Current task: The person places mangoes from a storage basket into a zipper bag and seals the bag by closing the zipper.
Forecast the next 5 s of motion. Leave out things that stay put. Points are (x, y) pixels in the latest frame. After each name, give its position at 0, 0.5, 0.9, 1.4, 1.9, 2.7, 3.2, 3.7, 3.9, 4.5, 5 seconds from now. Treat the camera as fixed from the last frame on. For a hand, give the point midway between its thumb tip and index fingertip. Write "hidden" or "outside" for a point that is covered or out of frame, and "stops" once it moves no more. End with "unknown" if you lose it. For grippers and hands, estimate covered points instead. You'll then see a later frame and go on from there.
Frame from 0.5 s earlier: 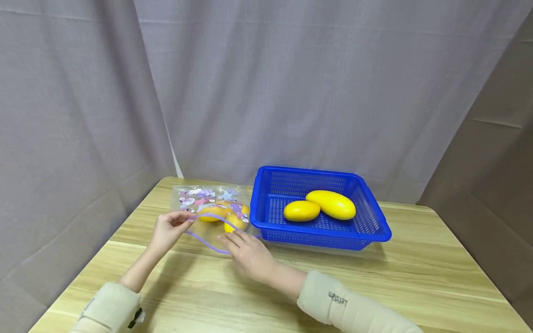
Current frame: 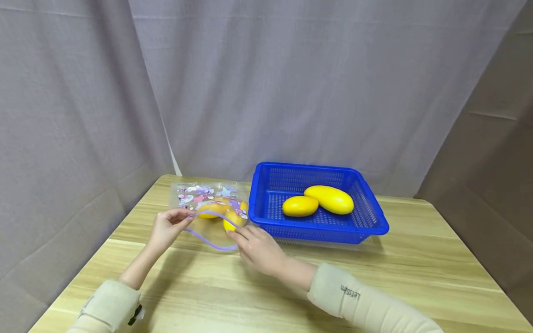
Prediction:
right hand: (243, 238) (253, 234) (257, 236) (263, 238) (271, 229) (291, 212) (296, 206) (301, 204) (301, 204) (299, 198) (301, 192)

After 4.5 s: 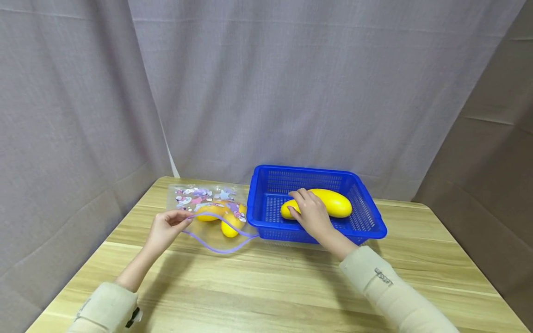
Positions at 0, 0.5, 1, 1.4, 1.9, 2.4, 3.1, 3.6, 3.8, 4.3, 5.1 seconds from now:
right hand: (297, 201) (300, 195) (301, 190) (300, 186) (301, 187) (294, 197) (294, 206) (296, 210) stops

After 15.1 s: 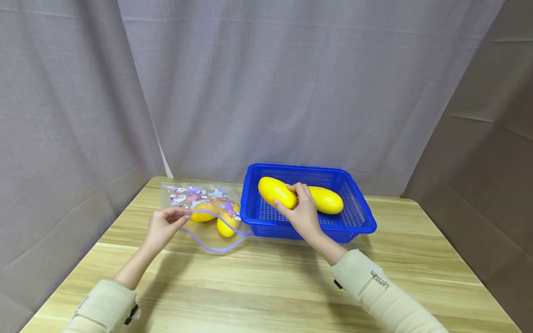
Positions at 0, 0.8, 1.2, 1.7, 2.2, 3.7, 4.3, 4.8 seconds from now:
yellow mango: hidden (271, 196) (270, 196) (268, 197) (263, 203) (238, 226) (232, 238) (232, 243)

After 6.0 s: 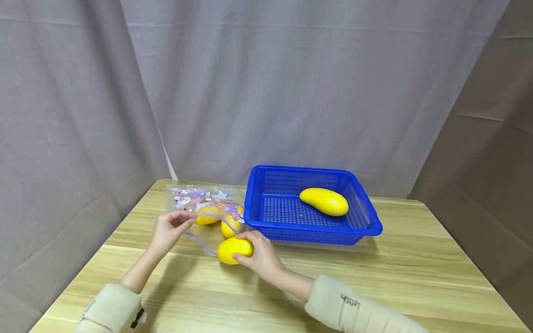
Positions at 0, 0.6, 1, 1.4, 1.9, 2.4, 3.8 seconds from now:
yellow mango: (236, 251) (235, 253) (233, 253) (229, 251) (224, 251) (219, 245) (212, 229)
right hand: (244, 245) (246, 249) (245, 251) (243, 251) (234, 254) (234, 248) (223, 241)

